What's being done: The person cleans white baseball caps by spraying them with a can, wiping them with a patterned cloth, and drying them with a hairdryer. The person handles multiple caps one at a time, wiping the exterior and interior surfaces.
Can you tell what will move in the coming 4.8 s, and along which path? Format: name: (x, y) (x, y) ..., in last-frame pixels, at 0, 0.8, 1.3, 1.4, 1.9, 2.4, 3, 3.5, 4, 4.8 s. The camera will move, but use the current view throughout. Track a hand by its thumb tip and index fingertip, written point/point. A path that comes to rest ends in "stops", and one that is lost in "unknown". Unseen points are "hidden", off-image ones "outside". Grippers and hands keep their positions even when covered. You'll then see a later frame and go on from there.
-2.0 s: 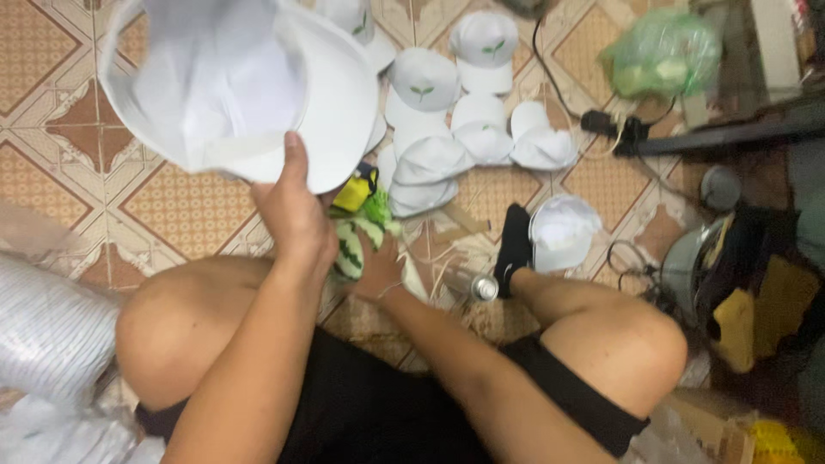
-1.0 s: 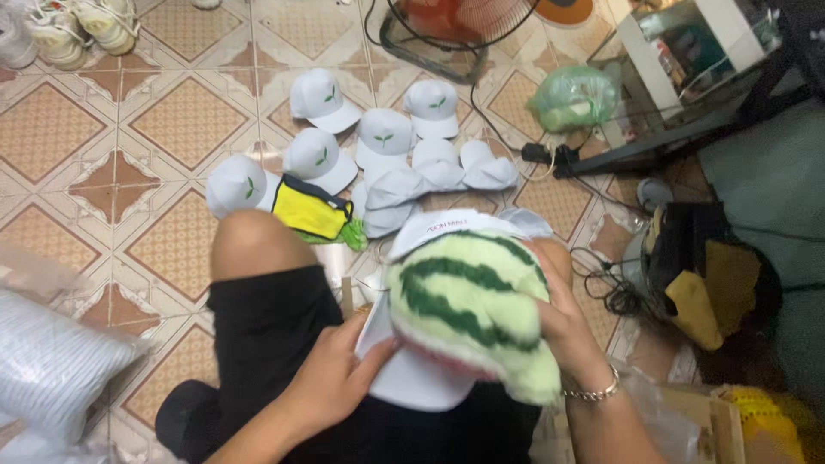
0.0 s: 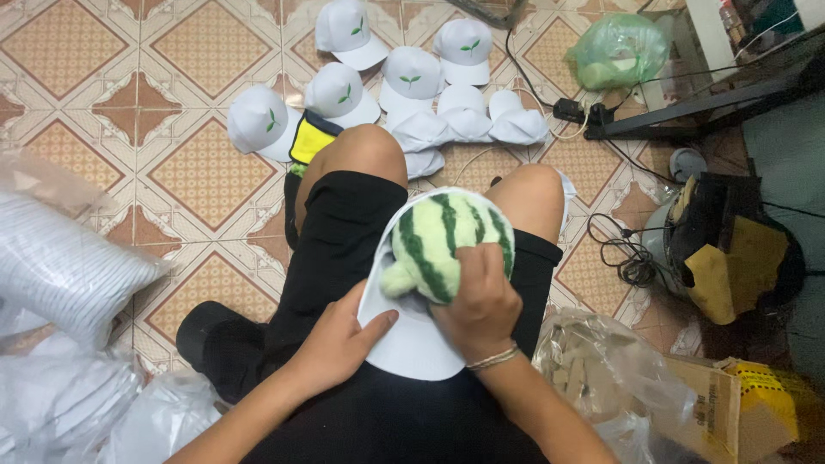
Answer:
white baseball cap with green sprout logo: (415, 303) (420, 301) (425, 295) (425, 294) (365, 172) (244, 56) (251, 63) (328, 108) (371, 281) (380, 287)
striped watermelon plush toy: (449, 245) (434, 246) (438, 248) (438, 246) (374, 119) (226, 24) (232, 28) (326, 54) (408, 199) (411, 203)
bundle of green patterned and yellow-navy cloths: (312, 142) (312, 142) (312, 142) (312, 142) (312, 142) (312, 142) (372, 108) (515, 26) (399, 257) (433, 257)
left hand: (393, 315)/(395, 291) (393, 316)/(387, 294) (401, 326)/(400, 333) (400, 324)/(398, 333) (329, 197)/(325, 186) (244, 79)/(249, 74) (245, 76)/(251, 81) (298, 126)/(312, 135) (355, 292)/(369, 284) (364, 281)/(364, 295)
right hand: (416, 285)/(455, 248) (406, 308)/(400, 286) (455, 331)/(448, 312) (441, 316)/(432, 307) (493, 194)/(492, 190) (359, 201)/(359, 198) (334, 166)/(345, 164) (542, 97)/(552, 70) (398, 307)/(401, 263) (393, 298)/(388, 272)

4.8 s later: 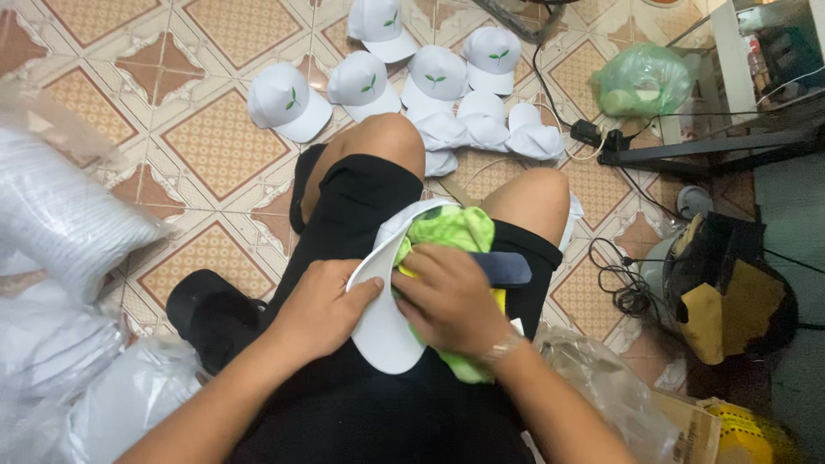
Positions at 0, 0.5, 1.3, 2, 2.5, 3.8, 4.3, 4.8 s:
striped watermelon plush toy: (436, 205) (437, 208) (454, 221) (468, 232) hidden (454, 247) (444, 255) (450, 247)
bundle of green patterned and yellow-navy cloths: (458, 264) (446, 271) (437, 244) (445, 244) (448, 260) (414, 268) (407, 237) (410, 269)
left hand: (378, 278)/(375, 292) (378, 279)/(379, 288) (372, 300)/(359, 323) (379, 313)/(362, 332) (394, 328)/(386, 333) (371, 300)/(378, 284) (364, 313)/(374, 256) (369, 308)/(368, 280)
right hand: (403, 299)/(402, 272) (464, 338)/(457, 314) (390, 277)/(399, 263) (394, 295)/(396, 283) (451, 331)/(455, 305) (421, 302)/(420, 263) (387, 294)/(391, 261) (441, 306)/(438, 286)

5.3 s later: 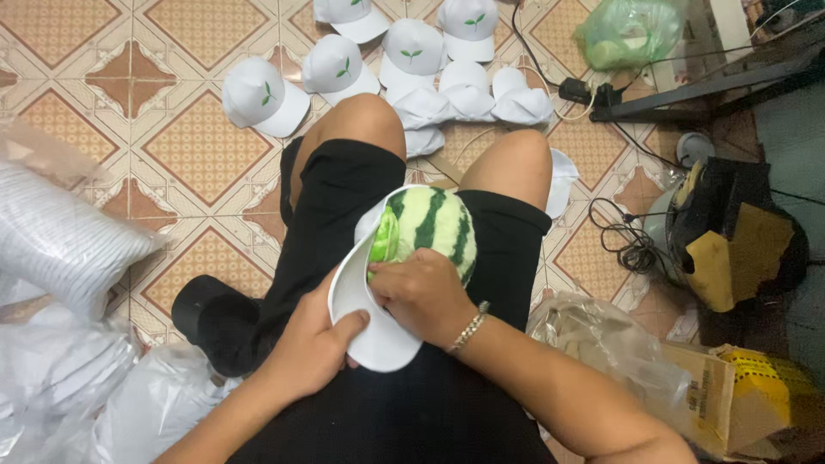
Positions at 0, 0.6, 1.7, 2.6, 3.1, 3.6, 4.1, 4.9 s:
white baseball cap with green sprout logo: (384, 284) (418, 292) (451, 221) (449, 225) (458, 229) (464, 222) (459, 226) (427, 289)
striped watermelon plush toy: (432, 235) hidden (418, 286) (416, 290) (421, 293) (402, 290) (382, 297) hidden
bundle of green patterned and yellow-navy cloths: (384, 242) (343, 280) (416, 248) (417, 251) (429, 248) (461, 237) (466, 247) hidden
left hand: (361, 318)/(368, 264) (394, 371)/(420, 345) (373, 269)/(379, 210) (384, 268)/(399, 204) (396, 249)/(410, 220) (417, 220)/(412, 208) (413, 238)/(415, 216) (355, 348)/(347, 316)
right hand: (381, 291)/(382, 300) (431, 318)/(484, 236) (461, 254)/(457, 237) (454, 267)/(453, 244) (457, 274)/(471, 242) (422, 276)/(422, 254) (393, 275)/(401, 262) (443, 309)/(485, 252)

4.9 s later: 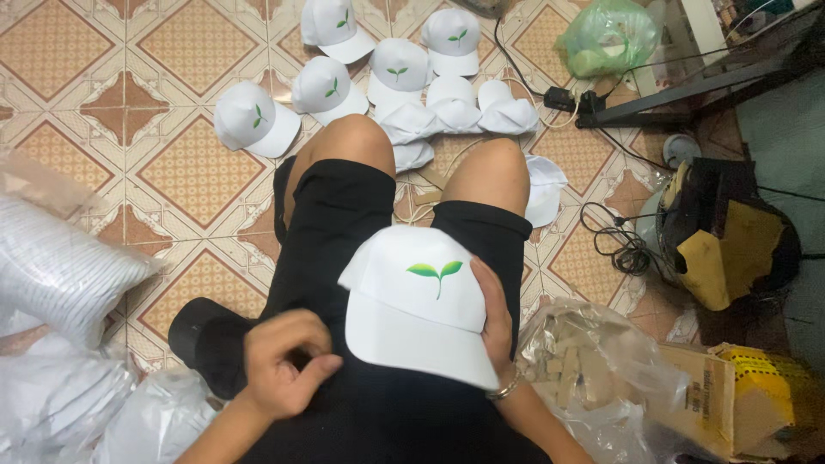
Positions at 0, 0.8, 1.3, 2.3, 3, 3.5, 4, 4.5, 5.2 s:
white baseball cap with green sprout logo: (416, 303) (345, 93) outside outside outside (376, 7) (367, 12) (363, 18) (357, 14)
white handheld dryer / steamer: hidden (374, 233) (374, 233) (520, 11) (486, 56) (480, 56) (494, 45) (473, 51) (469, 51)
left hand: (347, 366)/(340, 335) (326, 143)/(331, 104) (306, 37)/(308, 11) outside (323, 30)/(355, 7) (326, 39)/(355, 14) (345, 61)/(357, 41) (364, 84)/(370, 83) (361, 84)/(368, 80)
right hand: (433, 322)/(470, 264) (390, 150)/(433, 82) (372, 207)/(377, 193) (498, 73)/(493, 51) (461, 108)/(472, 99) (462, 107)/(476, 92) (461, 99)/(471, 106) (449, 100)/(458, 102) (443, 99)/(448, 106)

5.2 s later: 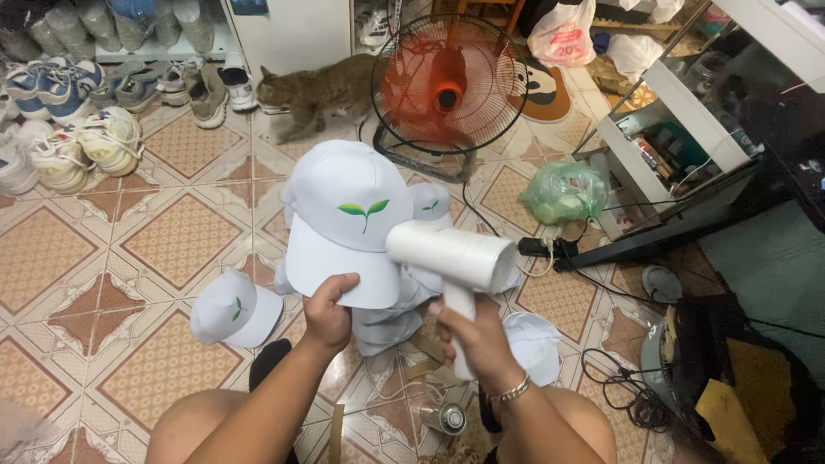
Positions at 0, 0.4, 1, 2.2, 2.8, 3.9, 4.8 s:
white baseball cap with green sprout logo: (347, 224) (353, 227) (351, 227) (354, 240) (364, 255) (372, 256) (351, 232)
white handheld dryer / steamer: (452, 263) (452, 268) (465, 253) (467, 255) (488, 261) (494, 255) (446, 268)
left hand: (352, 282)/(359, 277) (357, 285)/(360, 280) (355, 284)/(358, 282) (349, 289)/(357, 291) (343, 298)/(349, 297) (348, 301)/(355, 303) (352, 286)/(361, 283)
right hand: (434, 307)/(438, 306) (435, 311)/(441, 305) (440, 300)/(449, 294) (449, 302)/(460, 294) (480, 306)/(489, 292) (487, 305)/(498, 280) (437, 309)/(448, 292)

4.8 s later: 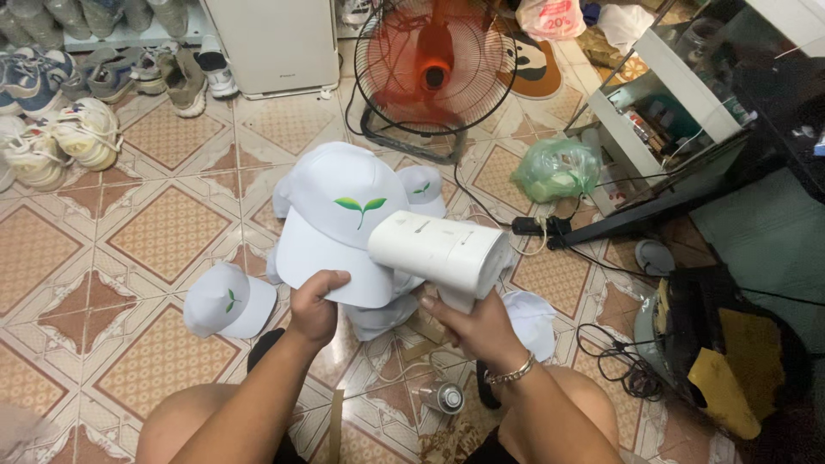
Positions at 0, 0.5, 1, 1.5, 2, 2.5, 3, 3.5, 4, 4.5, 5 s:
white baseball cap with green sprout logo: (342, 223) (338, 215) (338, 217) (337, 213) (343, 223) (426, 258) (412, 271) (364, 236) (359, 239) stops
white handheld dryer / steamer: (440, 256) (458, 241) (451, 250) (433, 260) (462, 246) (546, 221) (527, 225) (465, 251) (437, 273) (453, 256) (446, 265)
left hand: (345, 278)/(354, 274) (334, 273)/(342, 261) (329, 274)/(339, 260) (338, 276)/(346, 264) (353, 283)/(357, 278) (381, 330)/(402, 281) (363, 301)/(389, 248) (352, 283)/(361, 235) (352, 283)/(360, 244) (351, 281)/(360, 257) (354, 279)/(362, 253)
right hand: (432, 298)/(443, 280) (429, 287)/(440, 285) (425, 290)/(430, 297) (415, 303)/(424, 301) (435, 291)/(447, 293) (509, 247)/(487, 242) (491, 252)/(480, 246) (454, 293)/(458, 287) (435, 309)/(440, 286) (448, 301)/(456, 280) (447, 307)/(454, 293)

